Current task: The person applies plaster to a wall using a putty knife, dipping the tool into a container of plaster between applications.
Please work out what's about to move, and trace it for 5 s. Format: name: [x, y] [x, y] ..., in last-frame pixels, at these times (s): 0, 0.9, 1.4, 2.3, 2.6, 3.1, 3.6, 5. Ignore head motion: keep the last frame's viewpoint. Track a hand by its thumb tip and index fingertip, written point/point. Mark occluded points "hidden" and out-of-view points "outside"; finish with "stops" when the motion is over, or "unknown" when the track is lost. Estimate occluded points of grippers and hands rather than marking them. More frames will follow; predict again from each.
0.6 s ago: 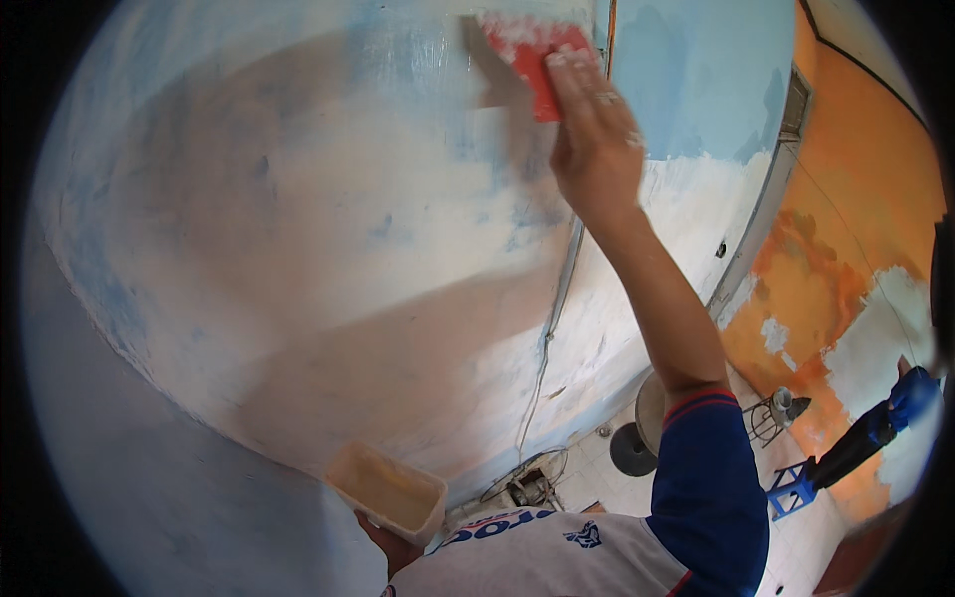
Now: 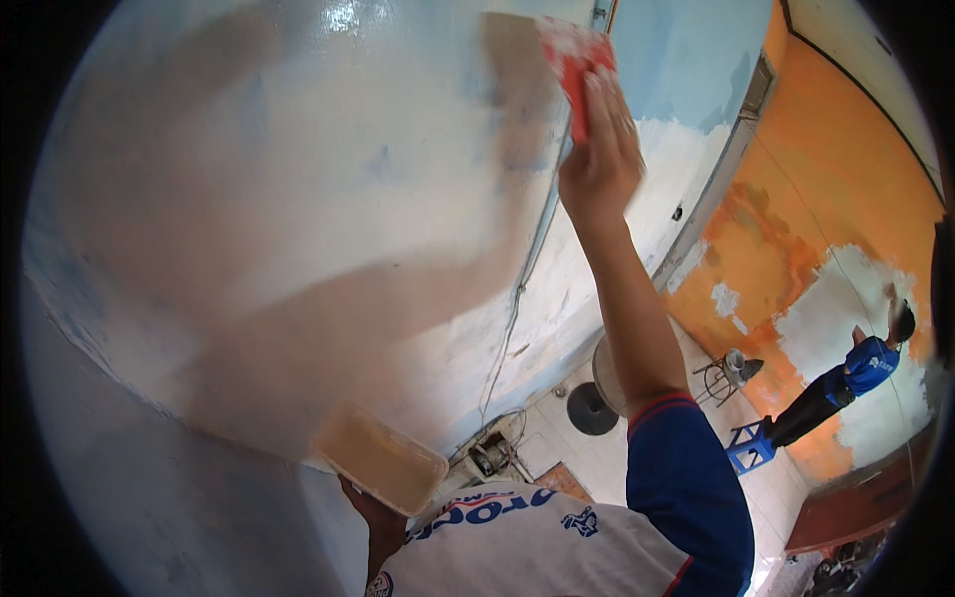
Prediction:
red putty knife: [576, 67] [540, 80] outside outside [538, 189] [488, 72] hidden [540, 197]
rectangular plastic plaster container: [380, 460] [400, 443] [407, 443] [399, 434] [400, 432] [386, 438] [381, 437] [384, 456]
left hand: [343, 468]/[366, 441] [350, 450]/[377, 427] [356, 447]/[388, 424] [350, 446]/[382, 420] [351, 448]/[385, 422] [341, 455]/[371, 427] [335, 452]/[366, 423] [348, 473]/[375, 445]
right hand: [587, 119]/[591, 76] [554, 127]/[545, 86] [604, 20]/outside [578, 6]/outside [554, 224]/[546, 187] [507, 131]/[494, 87] unknown

